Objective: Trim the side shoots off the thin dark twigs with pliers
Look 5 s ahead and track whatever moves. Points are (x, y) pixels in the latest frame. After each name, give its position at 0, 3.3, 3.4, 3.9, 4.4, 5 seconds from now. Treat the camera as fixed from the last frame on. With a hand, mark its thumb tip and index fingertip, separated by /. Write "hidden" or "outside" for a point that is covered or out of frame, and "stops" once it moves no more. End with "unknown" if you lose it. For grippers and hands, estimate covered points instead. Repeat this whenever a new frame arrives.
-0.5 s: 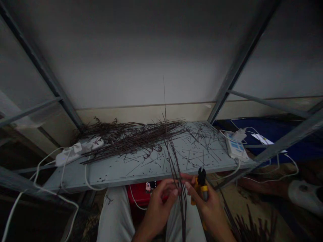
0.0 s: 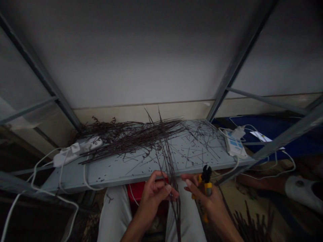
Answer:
yellow and black pliers: hidden (213, 129) (213, 114) (213, 100) (209, 104) (189, 116)
bunch of thin dark twigs: (173, 182) (173, 132) (175, 135) (168, 143) (163, 156) (160, 160)
left hand: (171, 185)/(167, 180) (184, 115)/(182, 105) (186, 117)/(184, 107) (184, 122)/(188, 109) (179, 127)/(183, 115) (160, 123)/(163, 116)

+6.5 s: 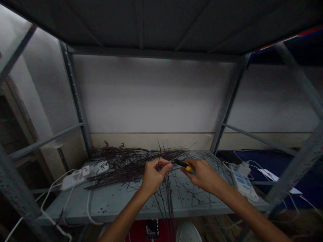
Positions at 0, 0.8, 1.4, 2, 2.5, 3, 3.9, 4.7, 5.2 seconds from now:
yellow and black pliers: (187, 167) (178, 167) (174, 169) (180, 176) (177, 176) (185, 166) hidden hidden hidden
bunch of thin dark twigs: (167, 192) (165, 185) (168, 178) (167, 166) (166, 165) (166, 168) (168, 173) (172, 174) (168, 174)
left hand: (172, 165)/(171, 165) (155, 147)/(155, 146) (146, 143)/(149, 143) (162, 148)/(159, 144) (166, 150)/(163, 149) (169, 152)/(165, 153) (175, 158)/(170, 157) (177, 157)/(172, 157) (176, 161)/(172, 159)
right hand: (184, 168)/(187, 171) (167, 168)/(170, 174) (163, 170)/(167, 174) (166, 176)/(173, 181) (164, 176)/(171, 181) (173, 166)/(174, 163) unknown

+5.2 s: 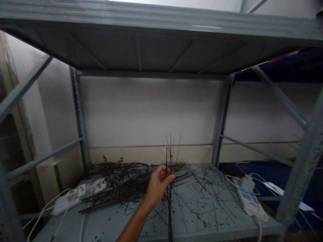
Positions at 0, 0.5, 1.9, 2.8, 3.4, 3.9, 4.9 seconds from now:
yellow and black pliers: hidden (221, 174) (186, 171) (183, 146) (179, 144) (178, 151) (170, 157)
bunch of thin dark twigs: (169, 192) (167, 193) (164, 190) (160, 176) (159, 182) (155, 188) (155, 191)
left hand: (176, 176)/(172, 175) (172, 174)/(172, 176) (172, 172)/(171, 175) (169, 169)/(166, 172) (168, 172)/(165, 174) (165, 169)/(159, 172) (164, 170)/(159, 173)

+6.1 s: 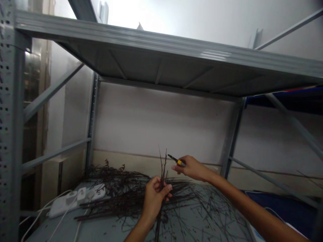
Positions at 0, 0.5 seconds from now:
right hand: (173, 168)/(178, 171) (169, 175)/(170, 176)

